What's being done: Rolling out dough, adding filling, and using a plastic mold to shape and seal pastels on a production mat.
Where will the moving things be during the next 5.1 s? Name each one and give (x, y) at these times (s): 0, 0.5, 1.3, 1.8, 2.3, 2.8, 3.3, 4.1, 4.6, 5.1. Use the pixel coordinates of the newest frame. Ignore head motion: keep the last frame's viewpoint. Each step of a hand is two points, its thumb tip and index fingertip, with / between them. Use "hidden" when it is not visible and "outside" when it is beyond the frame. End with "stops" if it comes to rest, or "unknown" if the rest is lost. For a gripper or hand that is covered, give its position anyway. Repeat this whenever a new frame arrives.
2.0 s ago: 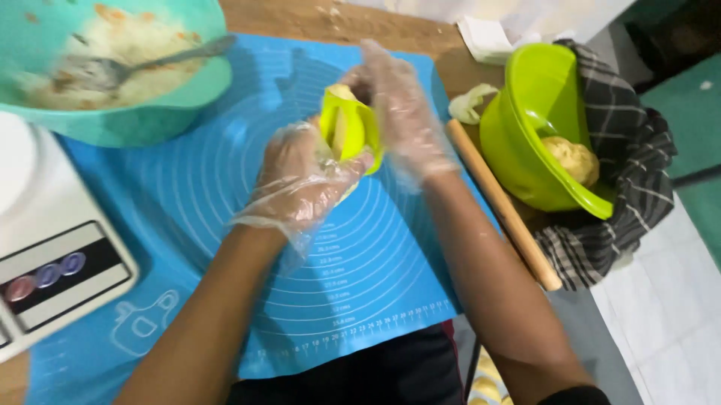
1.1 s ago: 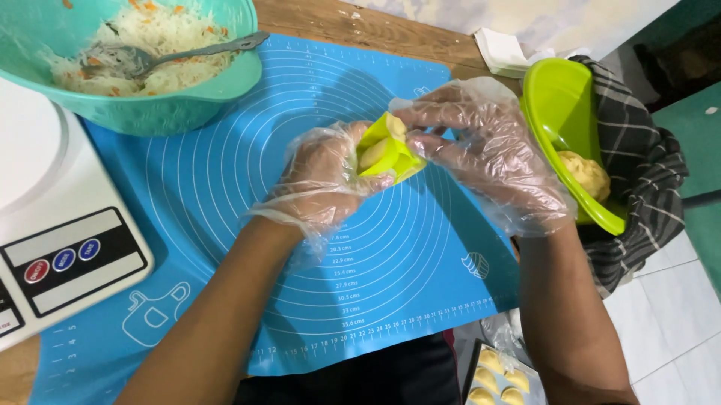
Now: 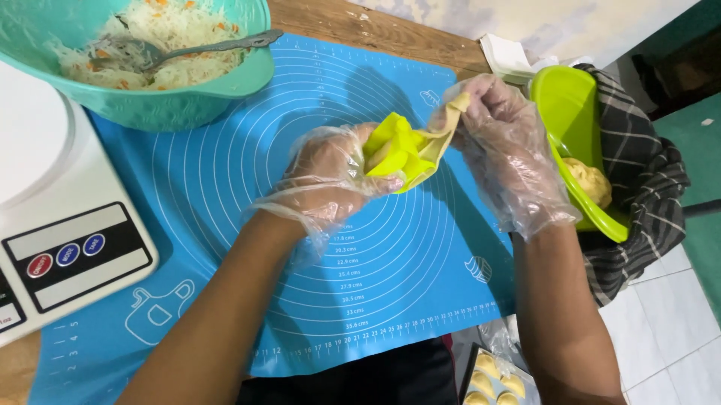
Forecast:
lime green plastic pastel mold: (400, 153) (385, 135) (363, 112) (367, 119) (364, 120) (353, 102) (356, 99) (342, 81) (379, 104) (378, 102)
half-moon filled pastel: (380, 156) hidden hidden (355, 124) (353, 122) hidden hidden hidden hidden (372, 112)
strip of excess dough: (446, 124) (432, 153) (385, 181) (384, 190) (389, 178) (390, 191) (374, 189) (380, 200) stops
left hand: (390, 185)/(376, 132) (395, 161)/(374, 122) (378, 139)/(353, 116) (382, 154)/(344, 121) (377, 147)/(342, 118) (376, 120)/(351, 105) (381, 140)/(358, 97) (348, 100)/(342, 92) (397, 148)/(368, 106) (382, 150)/(355, 113)
right hand: (462, 101)/(462, 105) (428, 152)/(422, 135) (408, 191)/(407, 187) (393, 156)/(401, 147) (420, 115)/(418, 120) (407, 165)/(414, 164) (368, 176)/(379, 160) (390, 190)/(376, 182) (449, 94)/(405, 97) (432, 33)/(380, 83)

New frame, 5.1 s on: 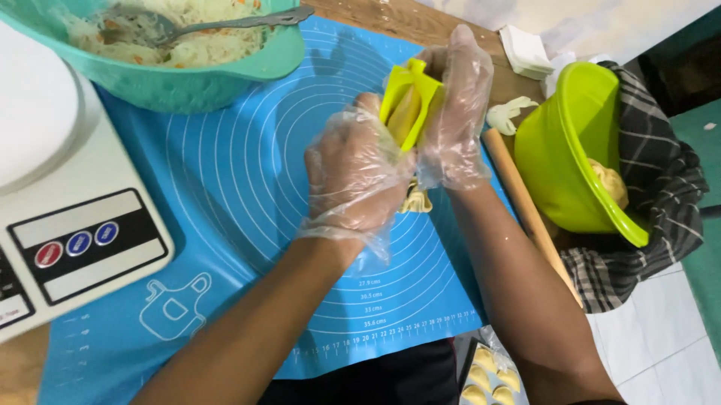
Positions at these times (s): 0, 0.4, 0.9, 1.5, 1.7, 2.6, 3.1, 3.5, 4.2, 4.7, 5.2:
lime green plastic pastel mold: (410, 104) (408, 109) (406, 121) (409, 127) (404, 125) (424, 107) (480, 109) (437, 110) (456, 110) (467, 123) (472, 120)
half-moon filled pastel: (403, 114) hidden hidden hidden (385, 145) hidden hidden hidden hidden hidden hidden
left hand: (409, 153)/(385, 114) (410, 141)/(368, 103) (438, 171)/(403, 102) (401, 116)/(391, 105) (388, 104)/(384, 115) (441, 130)/(403, 96) (548, 157)/(564, 67) (468, 173)/(456, 97) (478, 162)/(545, 120) (490, 164)/(510, 97) (470, 159)/(497, 100)
right hand: (476, 36)/(412, 84) (476, 54)/(406, 86) (423, 142)/(424, 102) (438, 134)/(431, 104) (439, 136)/(431, 106) (419, 143)/(402, 128) (461, 119)/(429, 116) (454, 132)/(434, 108) (442, 163)/(441, 137) (438, 141)/(406, 106) (441, 157)/(428, 101)

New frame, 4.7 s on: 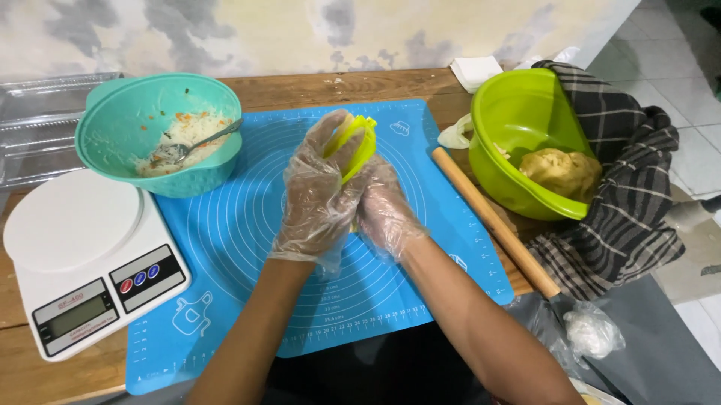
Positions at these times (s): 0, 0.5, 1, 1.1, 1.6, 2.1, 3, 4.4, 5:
lime green plastic pastel mold: (355, 146) (351, 145) (358, 150) (352, 148) (369, 152) (325, 101) (328, 178) stops
half-moon filled pastel: hidden hidden (347, 123) (348, 124) (374, 134) (349, 148) (366, 152) (338, 177) (329, 184)
left hand: (376, 167)/(362, 125) (365, 168)/(354, 130) (368, 169)/(365, 147) (372, 166)/(376, 153) (378, 167)/(378, 179) (313, 111)/(298, 104) (311, 172)/(300, 169) (322, 185)/(323, 183) (318, 185)/(305, 170)
right hand: (342, 163)/(322, 148) (337, 173)/(323, 142) (343, 157)/(341, 147) (347, 159)/(344, 148) (355, 162)/(349, 144) (351, 159)/(340, 133) (385, 147)/(362, 138) (357, 160)/(339, 157) (351, 171)/(340, 165)

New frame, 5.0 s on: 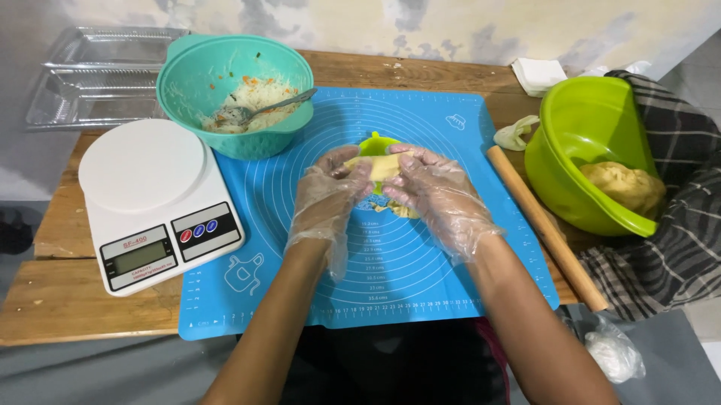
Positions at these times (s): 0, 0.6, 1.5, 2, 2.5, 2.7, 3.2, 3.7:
half-moon filled pastel: (380, 166) (380, 167) (426, 185) (479, 211) (490, 219) (454, 215) (449, 207) (445, 222)
left hand: (371, 166)/(356, 151) (375, 170)/(362, 151) (414, 196)/(413, 163) unknown
right hand: (405, 156)/(393, 149) (401, 161)/(391, 150) (440, 181)/(418, 165) (491, 217)/(458, 200) (503, 222)/(473, 207) (485, 223)/(456, 204) (467, 206)/(443, 190) (472, 211)/(441, 212)

